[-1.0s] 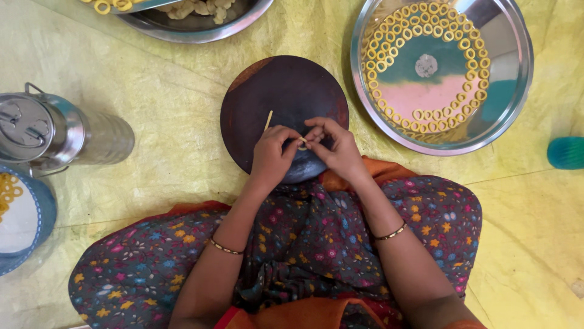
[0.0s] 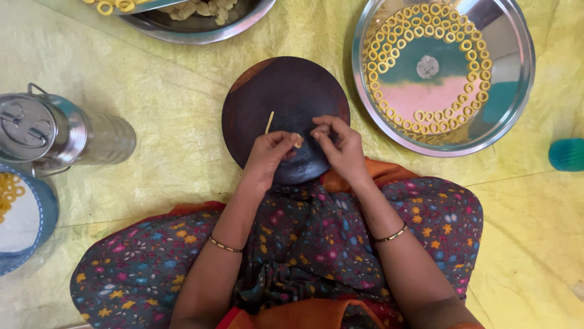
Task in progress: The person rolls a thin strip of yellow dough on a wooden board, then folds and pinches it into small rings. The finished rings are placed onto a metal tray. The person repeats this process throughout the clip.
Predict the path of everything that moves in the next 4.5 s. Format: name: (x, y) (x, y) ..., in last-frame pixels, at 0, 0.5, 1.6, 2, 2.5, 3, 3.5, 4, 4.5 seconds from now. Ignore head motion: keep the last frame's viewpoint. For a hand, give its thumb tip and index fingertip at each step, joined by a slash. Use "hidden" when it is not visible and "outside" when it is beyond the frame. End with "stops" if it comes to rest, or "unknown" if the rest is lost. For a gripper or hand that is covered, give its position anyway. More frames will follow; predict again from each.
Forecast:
left hand: (295, 136)/(300, 141) (297, 142)/(299, 132) (290, 133)/(299, 137) (296, 145)/(299, 131) (294, 139)/(299, 134) (289, 136)/(295, 139) (290, 141)/(296, 136) (297, 152)/(295, 130) (307, 160)/(297, 129)
right hand: (318, 134)/(316, 120) (321, 128)/(314, 124) (315, 132)/(313, 124) (316, 132)/(313, 124) (313, 132)/(311, 124) (312, 132)/(310, 124) (310, 132)/(309, 124) (305, 135)/(306, 123) (305, 132)/(303, 123)

